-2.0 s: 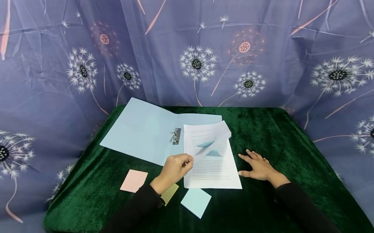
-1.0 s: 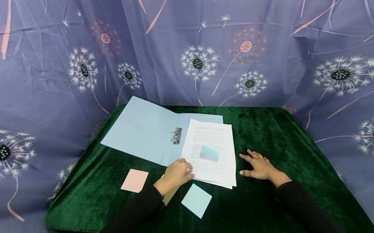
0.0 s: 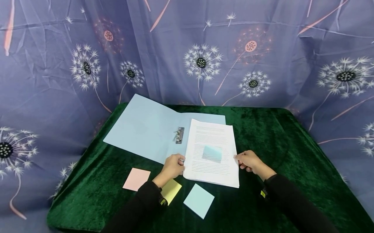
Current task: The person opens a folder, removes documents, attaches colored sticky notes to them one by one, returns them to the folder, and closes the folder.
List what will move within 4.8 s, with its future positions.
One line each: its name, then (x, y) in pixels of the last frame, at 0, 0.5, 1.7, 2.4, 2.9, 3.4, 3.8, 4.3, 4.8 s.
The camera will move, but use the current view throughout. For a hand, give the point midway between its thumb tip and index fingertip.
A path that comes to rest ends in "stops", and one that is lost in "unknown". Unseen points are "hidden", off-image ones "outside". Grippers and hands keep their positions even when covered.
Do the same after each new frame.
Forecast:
stack of printed white documents: (212, 152) (214, 152) (213, 153) (213, 153) (210, 143) (206, 140) (203, 140) stops
left hand: (186, 164) (188, 163) (180, 139) (181, 133) (180, 128) stops
right hand: (238, 158) (237, 159) (237, 160) (236, 160) (232, 152) (228, 148) stops

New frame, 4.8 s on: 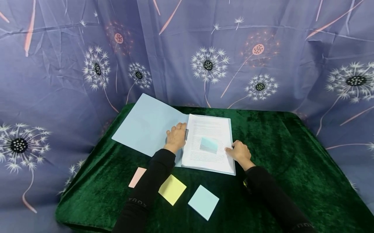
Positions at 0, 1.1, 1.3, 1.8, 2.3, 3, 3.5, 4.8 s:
left hand: (187, 131) (186, 132) (185, 134) (188, 141) (187, 148) (187, 151) (188, 150) (135, 118)
right hand: (233, 148) (231, 159) stops

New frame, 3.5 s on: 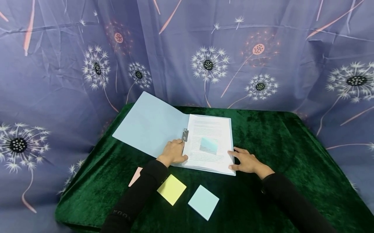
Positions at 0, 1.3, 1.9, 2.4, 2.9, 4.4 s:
light blue clip folder: (168, 133) (168, 133) (171, 136) (171, 135) (175, 134) (202, 129)
left hand: (188, 150) (135, 118) (119, 129) (122, 127) (138, 118) (202, 147)

